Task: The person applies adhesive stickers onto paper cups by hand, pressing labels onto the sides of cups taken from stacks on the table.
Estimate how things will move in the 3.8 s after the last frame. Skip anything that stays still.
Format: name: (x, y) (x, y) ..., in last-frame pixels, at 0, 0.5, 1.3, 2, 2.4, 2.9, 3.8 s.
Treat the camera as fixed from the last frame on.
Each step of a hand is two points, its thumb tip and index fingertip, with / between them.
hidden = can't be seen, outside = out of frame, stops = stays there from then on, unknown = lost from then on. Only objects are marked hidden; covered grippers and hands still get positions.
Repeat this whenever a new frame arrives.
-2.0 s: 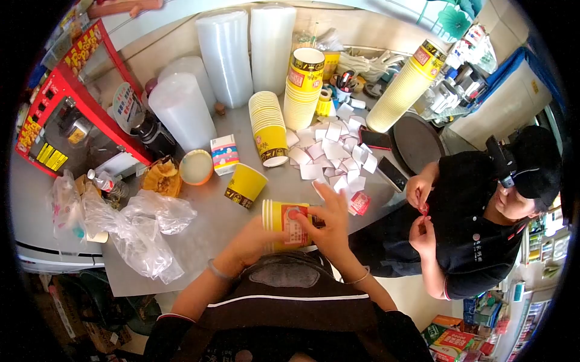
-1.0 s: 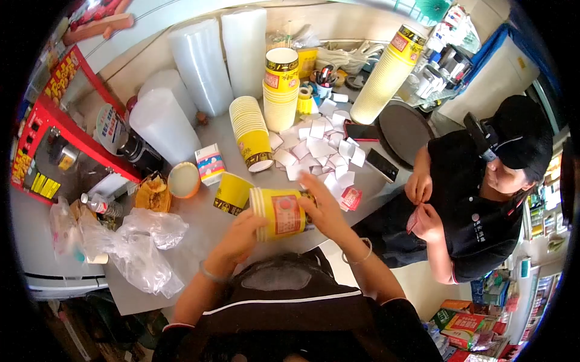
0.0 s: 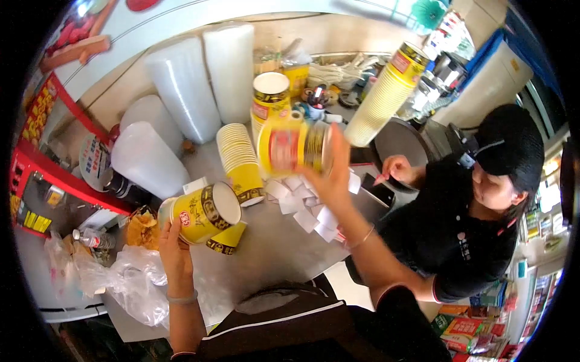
yellow paper cup: (294, 148) (271, 98) stops
yellow paper cup: (205, 213) (226, 239) (279, 269) (281, 300) (277, 292) (284, 285) (288, 290)
red sticker: (284, 149) (258, 107) stops
red sticker: hidden hidden (375, 235) (328, 243) (341, 242) (306, 285) (290, 288)
left hand: (179, 220)/(179, 209) (187, 234)/(201, 225) (258, 260)/(264, 251) (271, 302)/(278, 290) (262, 288)/(268, 281) (262, 278)/(277, 277) (287, 300)/(283, 282)
right hand: (296, 168)/(334, 125) (271, 143)/(288, 118) (384, 228)/(380, 223) (343, 243)/(331, 236) (357, 242)/(347, 235) (320, 274)/(310, 271) (307, 267)/(313, 250)

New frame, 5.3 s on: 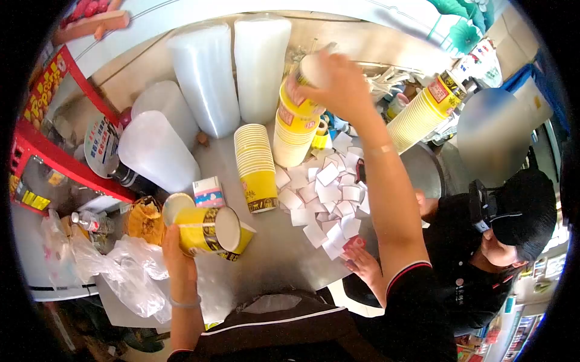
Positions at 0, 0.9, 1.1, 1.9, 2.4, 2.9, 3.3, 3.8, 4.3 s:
yellow paper cup: (306, 86) (298, 96) stops
yellow paper cup: (207, 230) (286, 276) (289, 290) (297, 309) (297, 293) (296, 301) (298, 302) (299, 292) (348, 147)
red sticker: (294, 90) (288, 113) stops
red sticker: hidden (396, 242) (392, 257) (338, 281) (319, 292) (302, 301) (301, 302) (295, 296) (333, 151)
left hand: (172, 227)/(177, 219) (276, 286)/(283, 278) (286, 319)/(290, 300) (296, 336)/(301, 316) (298, 325)/(300, 304) (300, 331)/(302, 307) (300, 323)/(302, 305) (294, 321)/(294, 303) (243, 233)/(237, 211)
right hand: (304, 88)/(326, 52) (407, 249)/(401, 251) (405, 263)/(399, 259) (357, 293)/(349, 289) (333, 304)/(329, 303) (315, 310)/(316, 308) (313, 310)/(320, 301) (323, 302)/(319, 276) (354, 184)/(411, 142)

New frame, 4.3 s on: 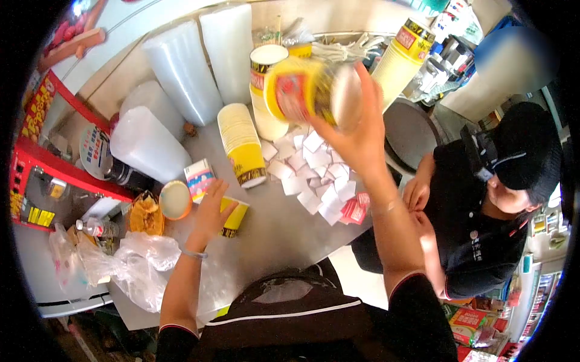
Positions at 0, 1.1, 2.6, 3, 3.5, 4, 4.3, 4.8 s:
yellow paper cup: (310, 93) (270, 71) (270, 71) (270, 71) (270, 71) hidden hidden hidden
yellow paper cup: (233, 217) (269, 237) (295, 260) (287, 254) (294, 225) (265, 66) (270, 67) (270, 67)
yellow paper cup: (247, 166) (247, 166) (247, 166) (247, 166) (247, 166) (247, 166) (247, 166) (248, 185)
red sticker: (292, 96) (257, 79) (257, 79) (257, 79) (257, 79) hidden hidden hidden
red sticker: hidden hidden (300, 257) (296, 244) (291, 228) (256, 75) stops
left hand: (233, 205)/(224, 184) (244, 227)/(254, 222) (295, 277)/(294, 255) (293, 278)/(292, 253) (279, 255)/(277, 233) (224, 217)/(225, 209) (217, 149)/(216, 146) (226, 151)/(220, 142)
right hand: (314, 118)/(362, 66) (403, 198)/(399, 197) (305, 262)/(310, 254) (296, 268)/(301, 235) (299, 241)/(314, 201) (260, 68)/(268, 36) (256, 136)/(254, 129) (246, 153)/(249, 137)

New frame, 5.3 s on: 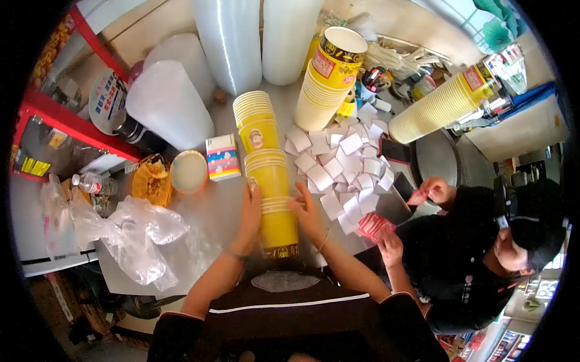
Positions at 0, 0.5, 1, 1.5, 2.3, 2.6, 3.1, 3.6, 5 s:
yellow paper cup: (279, 235) (289, 267) (292, 274) (297, 270) (294, 272) (299, 266) (302, 246) (326, 185) (338, 55)
yellow paper cup: hidden hidden hidden hidden hidden hidden hidden (266, 188) (301, 279)
red sticker: hidden hidden (408, 237) (305, 275) (299, 268) (297, 266) (301, 245) (317, 184) (322, 60)
left hand: (259, 186)/(260, 181) (272, 251)/(273, 256) (281, 274)/(280, 272) (284, 290)/(290, 282) (294, 297)/(292, 286) (283, 288)/(284, 277) (282, 275)/(291, 262) (244, 203)/(244, 187) (281, 278)/(286, 271)
right hand: (290, 201)/(297, 186) (301, 272)/(307, 246) (419, 242)/(413, 246) (319, 286)/(312, 282) (290, 303)/(293, 283) (315, 292)/(323, 252) (319, 265)/(327, 221) (337, 203)/(368, 158) (414, 251)/(410, 250)

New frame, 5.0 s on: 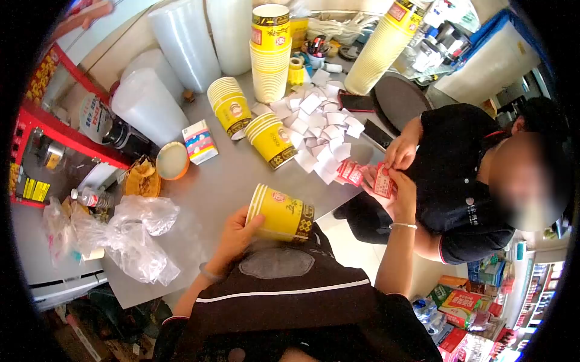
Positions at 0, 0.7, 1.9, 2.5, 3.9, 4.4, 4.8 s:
yellow paper cup: (282, 215) (275, 224) (279, 220) (270, 208) (314, 48) (270, 27) (270, 27)
yellow paper cup: hidden hidden hidden hidden (190, 142) (235, 186) (281, 201)
red sticker: (383, 181) (324, 186) (286, 218) hidden (304, 48) (258, 33) (258, 33)
left hand: (260, 216)/(266, 212) (261, 234)/(265, 223) (279, 221)/(282, 209) (264, 203)/(269, 192) (167, 152)/(170, 142) (209, 179)/(218, 177) (254, 182)/(264, 185)
right hand: (392, 170)/(387, 171) (338, 178)/(328, 172) (290, 208)/(288, 208) (273, 233)/(267, 197) (316, 57)/(348, 29) (265, 86)/(283, 61) (384, 156)/(378, 160)

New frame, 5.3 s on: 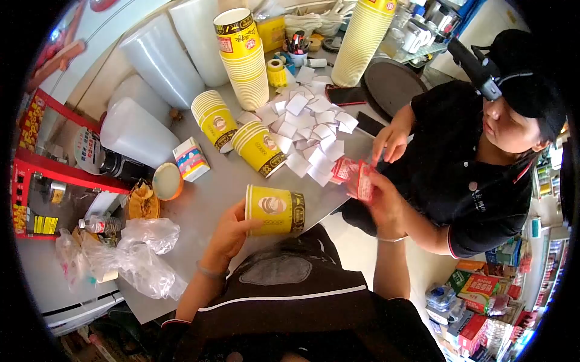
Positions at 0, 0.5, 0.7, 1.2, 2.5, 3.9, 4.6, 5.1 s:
yellow paper cup: (276, 211) (295, 244) (279, 232) (277, 231) (273, 206) (235, 34) stops
yellow paper cup: hidden hidden hidden hidden hidden (188, 201) (253, 214) (272, 245)
red sticker: (364, 181) (317, 209) (348, 171) (278, 231) (264, 203) (222, 44) stops
red sticker: hidden hidden hidden hidden hidden hidden (370, 169) (287, 207)
left hand: (260, 218)/(266, 202) (270, 274)/(277, 258) (256, 237)/(264, 226) (249, 222)/(266, 220) (235, 203)/(249, 198) (163, 208)/(172, 199) (236, 211)/(244, 200) (258, 271)/(265, 261)
right hand: (371, 170)/(364, 168) (325, 200)/(313, 209) (352, 170)/(339, 165) (280, 228)/(279, 229) (280, 256)/(265, 236) (231, 52)/(245, 21) (373, 160)/(367, 162) (294, 199)/(277, 200)

